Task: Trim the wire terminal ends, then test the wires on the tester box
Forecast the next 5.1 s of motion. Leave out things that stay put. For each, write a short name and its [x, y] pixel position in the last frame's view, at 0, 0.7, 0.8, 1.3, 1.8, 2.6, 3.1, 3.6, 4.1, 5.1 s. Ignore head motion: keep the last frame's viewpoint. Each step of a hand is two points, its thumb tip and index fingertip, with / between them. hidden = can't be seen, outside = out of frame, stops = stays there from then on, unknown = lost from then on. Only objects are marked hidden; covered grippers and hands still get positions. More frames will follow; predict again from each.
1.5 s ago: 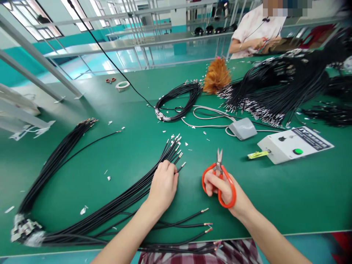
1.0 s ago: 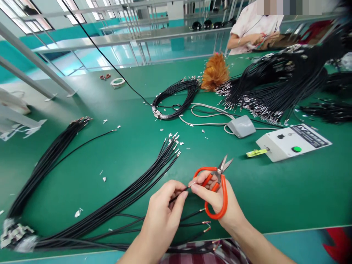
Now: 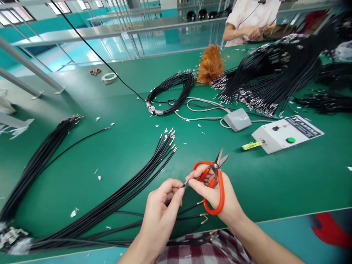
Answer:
orange-handled scissors: [213, 178] [210, 183] [210, 182] [206, 200] [208, 199] [216, 186] [213, 177] [209, 159] [213, 177] [209, 181]
left hand: [184, 189]/[186, 192] [184, 189]/[186, 189] [183, 187]/[185, 188] [183, 188]/[183, 186] [186, 190]/[185, 192] [182, 185]/[181, 186] [187, 192]/[186, 193] [186, 193]/[187, 209] [187, 186]/[183, 196] [177, 184]/[180, 175]
right hand: [188, 182]/[194, 178] [187, 182]/[196, 182] [188, 182]/[195, 181] [191, 207]/[213, 209] [192, 206]/[215, 213] [196, 192]/[209, 197] [188, 186]/[199, 183] [190, 161]/[195, 161] [189, 183]/[197, 178] [187, 182]/[192, 182]

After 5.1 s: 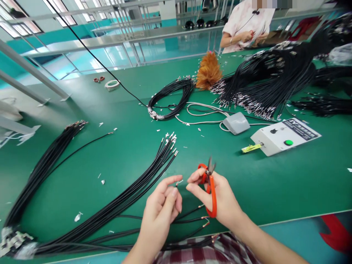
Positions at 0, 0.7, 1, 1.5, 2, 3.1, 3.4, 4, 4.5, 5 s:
orange-handled scissors: [210, 183] [195, 191] [196, 192] [212, 174] [213, 176] [219, 182] [215, 188] [211, 187] [216, 188] [215, 184]
black cable with stripped end: hidden hidden hidden [133, 201] [131, 204] [132, 217] [131, 216] [132, 217] [131, 216] [128, 216]
left hand: [179, 187]/[182, 178] [178, 186]/[182, 179] [178, 186]/[182, 178] [186, 195]/[189, 182] [162, 173]/[165, 176] [190, 197]/[194, 201] [186, 196]/[188, 202] [191, 193]/[188, 200] [190, 192]/[184, 202] [184, 188]/[185, 195]
right hand: [188, 185]/[193, 185] [184, 193]/[199, 194] [184, 191]/[199, 194] [207, 162]/[202, 187] [212, 157]/[203, 180] [199, 184]/[200, 185] [197, 187]/[198, 187] [194, 185]/[196, 186] [191, 187]/[197, 184] [193, 189]/[198, 186]

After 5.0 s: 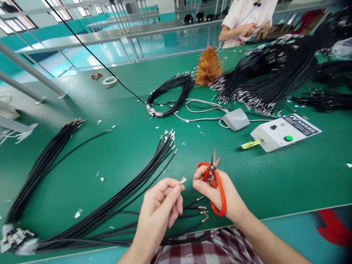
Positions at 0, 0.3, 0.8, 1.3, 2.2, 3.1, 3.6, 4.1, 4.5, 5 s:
orange-handled scissors: [214, 180] [205, 199] [208, 201] [208, 200] [206, 179] [211, 183] [209, 187] [202, 187] [196, 185] [197, 186]
black cable with stripped end: [126, 212] [124, 213] [126, 213] [123, 213] [124, 213] [126, 214] [125, 212] [120, 212] stops
left hand: [182, 184]/[184, 191] [184, 183]/[184, 190] [189, 186]/[185, 196] [182, 185]/[181, 192] [188, 197]/[189, 213] [193, 188]/[184, 194] [185, 185]/[182, 191] [178, 184]/[179, 181] stops
right hand: [191, 185]/[197, 183] [192, 204]/[211, 204] [191, 207]/[208, 215] [192, 199]/[211, 213] [185, 192]/[195, 186] [188, 189]/[197, 185] [187, 184]/[194, 187] [192, 188]/[205, 186] [189, 184]/[200, 183] [190, 185]/[203, 185]

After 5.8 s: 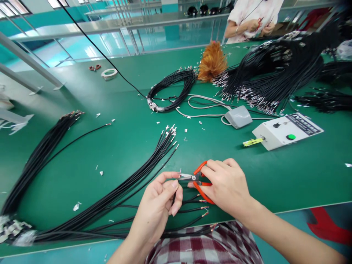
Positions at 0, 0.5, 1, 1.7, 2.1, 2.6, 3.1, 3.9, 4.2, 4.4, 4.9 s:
orange-handled scissors: [199, 180] [198, 181] [219, 175] [217, 178] [214, 188] [207, 185] [199, 182] [221, 172] [213, 171] [211, 170] [206, 177]
black cable with stripped end: [123, 205] [124, 205] [129, 204] [133, 203] [130, 203] [125, 203] [125, 205] [127, 205] [132, 206] [130, 206] [125, 202]
left hand: [181, 180]/[180, 177] [182, 179]/[181, 176] [192, 185]/[187, 191] [194, 186]/[187, 190] [190, 184]/[182, 187] [187, 181]/[178, 186] [186, 180]/[178, 187] [189, 184]/[181, 188] [192, 189]/[189, 194] [190, 194]/[196, 203] [187, 186]/[181, 198]
right hand: [192, 178]/[203, 178] [193, 179]/[205, 181] [199, 179]/[202, 179] [194, 182]/[203, 181] [190, 184]/[199, 188] [197, 183]/[208, 183] [194, 178]/[206, 182] [202, 171]/[204, 184] [191, 183]/[200, 177] [191, 185]/[199, 177] [196, 176]/[206, 175]

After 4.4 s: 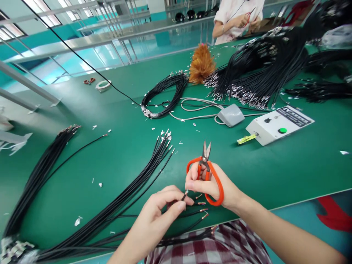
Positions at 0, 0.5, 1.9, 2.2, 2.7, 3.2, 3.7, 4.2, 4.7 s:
orange-handled scissors: [205, 172] [202, 179] [188, 179] [187, 182] [189, 182] [191, 180] [191, 183] [208, 182] [208, 181]
black cable with stripped end: [127, 216] [123, 213] [119, 214] [118, 215] [118, 215] [120, 215] [121, 215] [127, 215] [128, 215]
left hand: [187, 198]/[193, 207] [184, 190]/[179, 203] [173, 187]/[177, 194] [173, 189]/[177, 197] [172, 188]/[177, 196] [175, 189]/[178, 197] [178, 191]/[181, 199] [188, 193]/[185, 204] [186, 193]/[184, 204]
right hand: [186, 189]/[194, 180] [192, 180]/[203, 177] [180, 180]/[191, 178] [180, 181]/[191, 180] [185, 180]/[197, 182] [182, 180]/[193, 176] [188, 179]/[200, 183] [184, 192]/[197, 185] [187, 188]/[196, 183]

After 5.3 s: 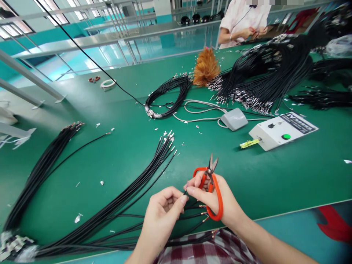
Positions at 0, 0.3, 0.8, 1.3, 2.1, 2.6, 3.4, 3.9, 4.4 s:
orange-handled scissors: [210, 185] [209, 187] [199, 188] [194, 189] [215, 167] [213, 171] [213, 177] [212, 177] [211, 187]
black cable with stripped end: [135, 200] [135, 200] [135, 200] [135, 200] [133, 203] [130, 215] [127, 215] [127, 215] [123, 215]
left hand: [190, 195]/[184, 208] [191, 196]/[186, 209] [179, 193]/[181, 203] [178, 195]/[180, 206] [171, 169]/[174, 169] [188, 184]/[191, 184] [190, 187]/[187, 193] [189, 185]/[189, 193] [181, 183]/[184, 191]
right hand: [187, 190]/[198, 188] [188, 190]/[196, 190] [190, 189]/[200, 187] [187, 187]/[200, 189] [205, 159]/[205, 174] [194, 174]/[198, 173] [193, 181]/[198, 177] [191, 182]/[200, 178] [195, 189]/[208, 191]

